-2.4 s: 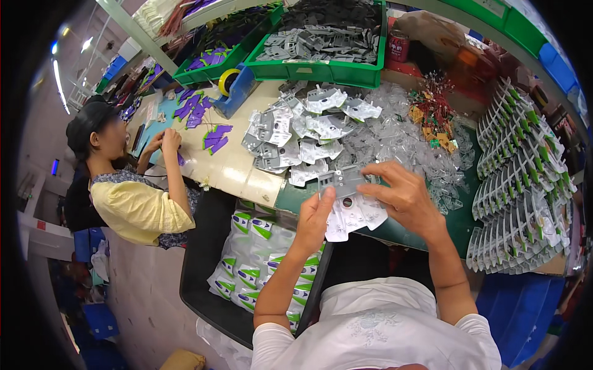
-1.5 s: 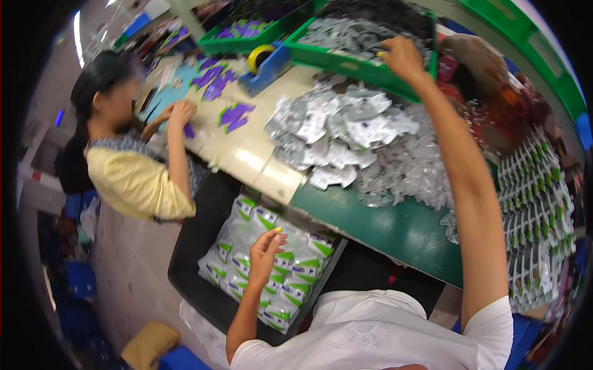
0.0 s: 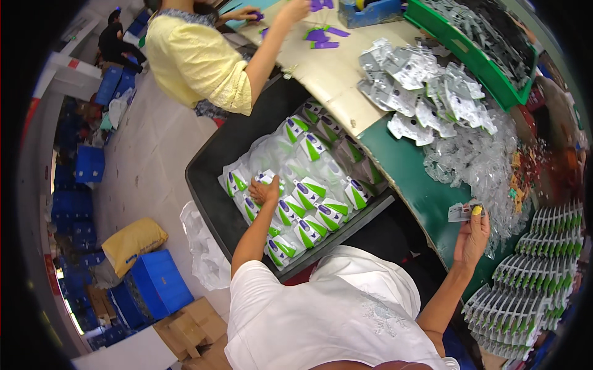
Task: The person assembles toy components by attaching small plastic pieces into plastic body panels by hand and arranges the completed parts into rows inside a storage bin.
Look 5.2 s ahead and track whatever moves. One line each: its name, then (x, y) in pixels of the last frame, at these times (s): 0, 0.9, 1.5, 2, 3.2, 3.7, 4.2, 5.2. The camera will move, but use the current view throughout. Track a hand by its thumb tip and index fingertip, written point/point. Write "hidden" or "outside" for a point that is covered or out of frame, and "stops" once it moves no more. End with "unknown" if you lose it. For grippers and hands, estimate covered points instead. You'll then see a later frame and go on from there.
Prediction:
white and green toy body panel: (266, 179) (410, 237) (453, 123) (452, 98) stops
small gray plastic plate: (462, 212) (431, 210) (465, 90) (459, 85) (459, 85) hidden hidden hidden
white and green toy body panel: hidden (400, 230) (395, 232) (389, 225) (434, 188) hidden hidden hidden
left hand: (277, 180)/(251, 179) (417, 234)/(433, 195) (403, 218)/(416, 197) (383, 208)/(394, 210) (428, 161)/(433, 168) (431, 129)/(426, 115) (285, 199)/(280, 192) (263, 208)/(236, 212)
right hand: (476, 211)/(474, 201) (457, 215)/(457, 209) (484, 99)/(482, 92) (518, 60)/(518, 59) (449, 186)/(454, 171) (520, 104)/(521, 101) (518, 64)/(517, 61) (484, 169)/(486, 156)

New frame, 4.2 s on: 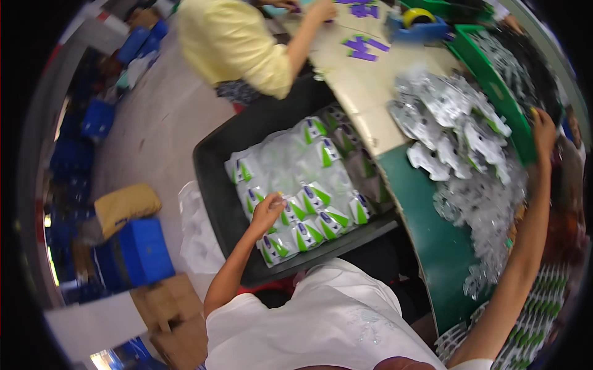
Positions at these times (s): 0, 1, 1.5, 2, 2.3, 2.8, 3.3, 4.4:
white and green toy body panel: hidden (248, 206) (242, 196) (424, 240) (418, 259) (410, 189) (414, 175) (414, 175)
small gray plastic plate: hidden (481, 200) (472, 220) (447, 235) (422, 228) (423, 178) stops
white and green toy body panel: hidden hidden (231, 194) (391, 214) (387, 225) (359, 207) (395, 196) (413, 195)
left hand: (284, 204)/(280, 195) (260, 207)/(233, 207) (252, 194)/(225, 191) (405, 242)/(427, 209) (399, 257)/(433, 224) (378, 237)/(377, 183) (403, 212)/(413, 170) (401, 170)/(413, 162)
right hand: (536, 112)/(536, 107) (484, 210)/(489, 197) (476, 226)/(481, 214) (460, 241)/(461, 231) (434, 233)/(431, 226) (430, 182)/(434, 177) (526, 133)/(528, 130) (458, 187)/(457, 178)

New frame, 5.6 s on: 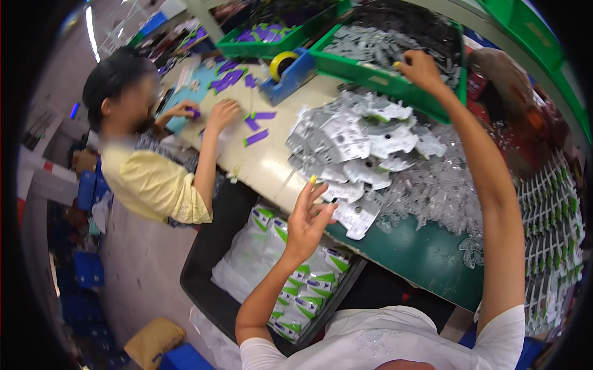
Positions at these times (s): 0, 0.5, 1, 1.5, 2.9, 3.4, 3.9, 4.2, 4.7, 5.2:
white and green toy body panel: (348, 139) (345, 111) hidden hidden hidden hidden hidden hidden hidden hidden
white and green toy body panel: (281, 233) (281, 233) (281, 233) (281, 233) (279, 228) (328, 266) (377, 279) (378, 156) (381, 132) (381, 132)
small gray plastic plate: hidden (423, 115) (428, 168) (403, 205) (421, 246) (383, 260) (373, 253) (384, 127) hidden hidden
white and green toy body panel: (261, 218) (261, 218) (261, 218) (261, 218) hidden (309, 269) (350, 287) (352, 278) (332, 262) (362, 256)
left hand: (329, 209)/(312, 180) (358, 133)/(343, 106) (352, 187)/(338, 161) (272, 223)/(252, 222) (288, 225)/(265, 230) (322, 284)/(307, 240) (352, 292)/(367, 247) (335, 272)/(355, 245) (314, 261)/(334, 237) (343, 244)/(355, 230)
right hand: (396, 65)/(404, 64) (436, 127)/(427, 114) (433, 182)/(430, 170) (415, 210)/(410, 199) (431, 250)/(428, 240) (403, 254)/(397, 248) (392, 244)/(388, 240) (402, 128)/(401, 119) (421, 61)/(425, 60) (436, 57)/(435, 58)

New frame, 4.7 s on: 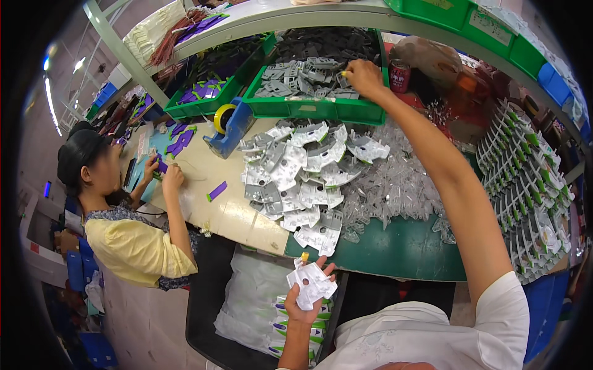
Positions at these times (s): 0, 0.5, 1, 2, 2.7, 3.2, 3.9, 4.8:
white and green toy body panel: (310, 283) (336, 269) (348, 265) hidden hidden hidden hidden hidden
small gray plastic plate: hidden hidden hidden hidden (397, 229) (404, 264) (398, 265) (387, 275)
left hand: (295, 286)/(308, 261) (317, 265)/(326, 249) (333, 259)/(330, 246) (306, 289)/(310, 282) (237, 244)/(231, 253) (246, 122)/(239, 129) (268, 92)/(267, 94) (258, 252)/(265, 249)
right hand: (343, 76)/(347, 74) (354, 68)/(355, 69) (347, 233)/(346, 226) (311, 84)/(317, 79) (406, 210)/(392, 212) (413, 253)/(406, 253) (401, 263)/(394, 253) (396, 271)/(391, 262)

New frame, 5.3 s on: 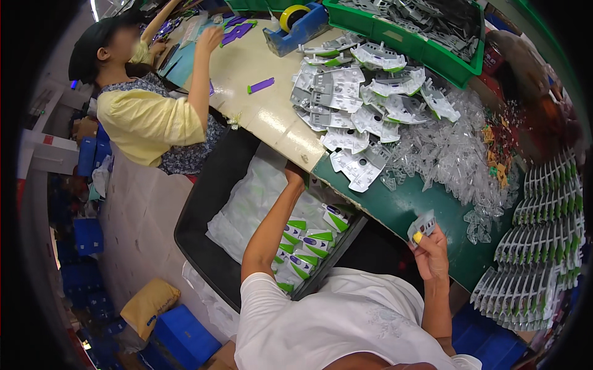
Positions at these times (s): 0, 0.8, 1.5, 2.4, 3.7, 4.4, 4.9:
white and green toy body panel: (303, 197) (337, 265) (311, 180) (304, 132) stops
small gray plastic plate: (422, 228) (362, 242) (310, 151) (305, 110) stops
white and green toy body panel: hidden (321, 280) (310, 258) (340, 247) (385, 73) (372, 67) (372, 67)
left hand: (293, 155)/(297, 151) (340, 239)/(349, 246) (317, 221)/(341, 221) (332, 227)/(369, 220) (366, 196)/(369, 172) (309, 222)/(308, 215) (322, 167)/(307, 166)
right hand: (418, 235)/(419, 221) (380, 234)/(371, 220) (323, 145)/(320, 135) (429, 8)/(442, 16) (396, 47)/(396, 44) (440, 18)/(444, 21) (453, 167)/(451, 161)

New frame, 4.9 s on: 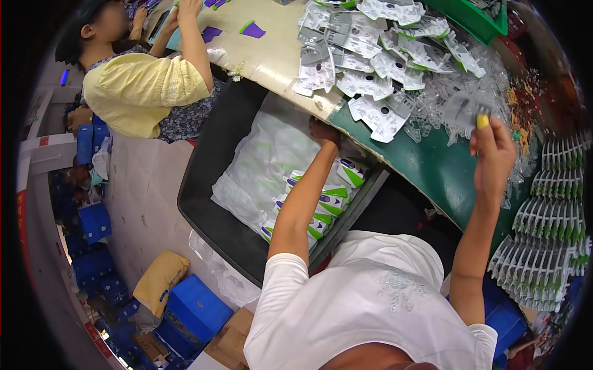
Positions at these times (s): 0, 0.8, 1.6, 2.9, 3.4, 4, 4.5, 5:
white and green toy body panel: hidden (362, 163) (334, 160) (459, 94) (465, 59) stops
small gray plastic plate: (465, 113) (454, 163) (438, 169) (465, 69) hidden hidden hidden hidden
white and green toy body panel: hidden hidden (312, 198) (361, 230) (341, 227) (388, 212) (387, 199) (400, 159)
small gray plastic plate: hidden hidden hidden hidden hidden hidden outside (394, 125)
left hand: (330, 121)/(314, 120) (359, 139)/(367, 137) (321, 166)/(333, 178) (373, 177)/(408, 195) (320, 191)/(358, 195) (381, 190)/(398, 185) (383, 197)/(384, 174) (390, 149)/(385, 126)
right hand: (481, 123)/(479, 116) (471, 169)/(466, 167) (451, 169)/(448, 162) (481, 79)/(477, 69) outside outside outside (417, 116)/(417, 101)

